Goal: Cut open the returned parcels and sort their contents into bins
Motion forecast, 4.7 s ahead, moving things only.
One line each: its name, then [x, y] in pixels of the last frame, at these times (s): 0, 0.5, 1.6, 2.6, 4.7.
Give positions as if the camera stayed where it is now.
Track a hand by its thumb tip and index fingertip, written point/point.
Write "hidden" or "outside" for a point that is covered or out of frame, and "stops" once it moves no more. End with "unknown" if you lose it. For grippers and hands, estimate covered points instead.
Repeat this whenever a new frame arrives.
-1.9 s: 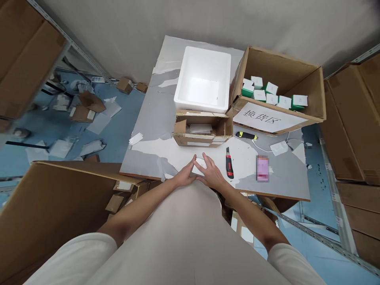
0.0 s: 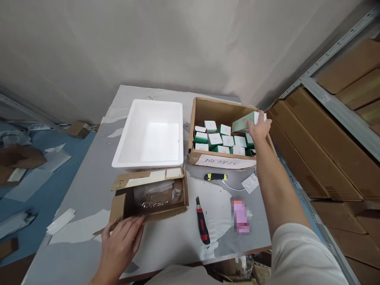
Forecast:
green and white product box: [248, 123] [237, 129] [240, 132] stops
opened cardboard parcel: [151, 196] [152, 196] [155, 208] [154, 228] [163, 221]
clear plastic wrap: [156, 195] [156, 195] [156, 195] [156, 195] [147, 219]
left hand: [139, 224]/[147, 218] [139, 219]/[151, 206] [112, 255]/[131, 243] outside/[128, 256] [133, 260]/[122, 214]
right hand: [249, 121]/[261, 112] [228, 134]/[242, 123] [192, 225]/[186, 205] outside/[140, 263] [142, 235]/[165, 214]

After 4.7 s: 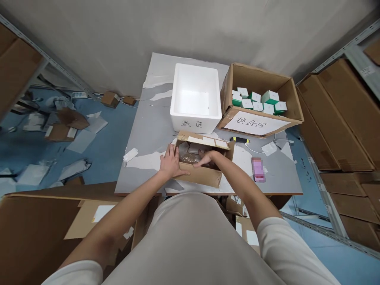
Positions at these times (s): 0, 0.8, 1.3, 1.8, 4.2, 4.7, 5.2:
opened cardboard parcel: [202, 160] [203, 161] [202, 152] [202, 160] [201, 162] [236, 180] [270, 245]
clear plastic wrap: [193, 155] [192, 156] [285, 183] stops
left hand: [190, 173]/[178, 147] [192, 173]/[179, 148] [170, 167]/[166, 158] [178, 167]/[176, 158] [190, 182]/[181, 170] unknown
right hand: [193, 162]/[203, 156] [197, 160]/[200, 157] [239, 172]/[243, 165] [226, 169]/[226, 162] [227, 163]/[224, 157] [265, 229]/[262, 209] outside/[292, 284]

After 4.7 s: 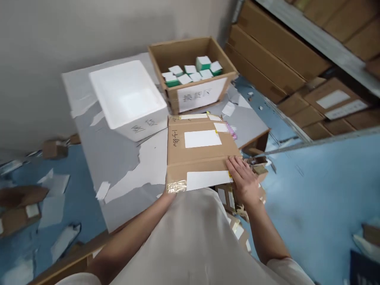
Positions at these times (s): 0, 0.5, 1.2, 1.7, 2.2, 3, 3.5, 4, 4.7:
opened cardboard parcel: [201, 152] [257, 183] hidden hidden hidden hidden hidden hidden hidden
clear plastic wrap: [249, 130] [249, 130] [249, 130] [253, 128] [252, 159] [246, 143] [246, 143] [246, 143] hidden
white paper slip: [229, 109] [229, 109] [229, 109] [229, 109] [229, 109] [229, 109] [229, 113] [235, 183] hidden
right hand: [236, 175]/[226, 162] [275, 210]/[280, 198] [249, 157]/[258, 152] [257, 136]/[254, 138] [241, 170]/[252, 162] [237, 121]/[237, 117] [230, 120]/[228, 120] [240, 188]/[236, 183] unknown

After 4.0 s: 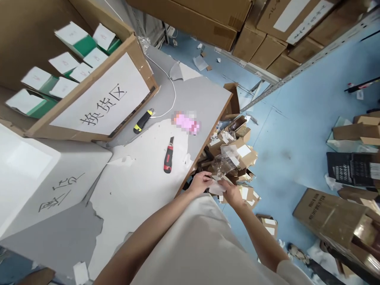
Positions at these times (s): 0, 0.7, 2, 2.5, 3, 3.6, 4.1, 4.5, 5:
white paper slip: [216, 186] hidden [190, 197] [209, 172] hidden hidden hidden hidden hidden
folded white paper scrap: [81, 272] [81, 272] [81, 272] [81, 272] [160, 238] hidden hidden hidden hidden
left hand: [214, 182]/[212, 174] [185, 194]/[183, 187] [194, 201]/[195, 195] [95, 253]/[78, 257] [102, 253]/[107, 244] [132, 237]/[129, 226] outside unknown

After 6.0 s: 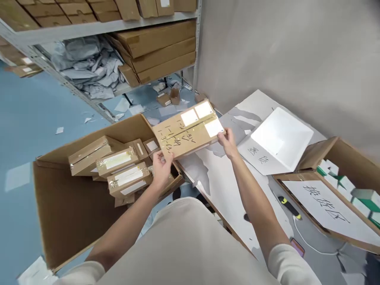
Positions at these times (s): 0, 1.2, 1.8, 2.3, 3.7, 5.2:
large parcel with handwritten numbers: [188, 130] [201, 145] stops
small taped cardboard parcel: [129, 180] [129, 180] [129, 180] [152, 166] [220, 167] [217, 165]
left hand: [171, 154]/[165, 152] [196, 163]/[188, 160] [146, 162]/[135, 164] [145, 175]/[137, 174] [212, 182]/[202, 173] [123, 169]/[125, 171]
right hand: [217, 133]/[218, 130] [223, 141]/[224, 139] [165, 150]/[165, 140] [156, 165]/[167, 157] [239, 165]/[236, 159] [157, 162]/[161, 156]

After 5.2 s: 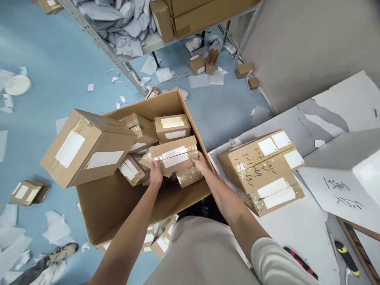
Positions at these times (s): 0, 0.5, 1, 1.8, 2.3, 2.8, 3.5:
long taped parcel with white label: [173, 156] [174, 217] outside outside outside [326, 259] [345, 270]
right hand: [192, 158]/[195, 150] [203, 191]/[205, 166] outside outside outside outside/[312, 275] outside/[322, 268]

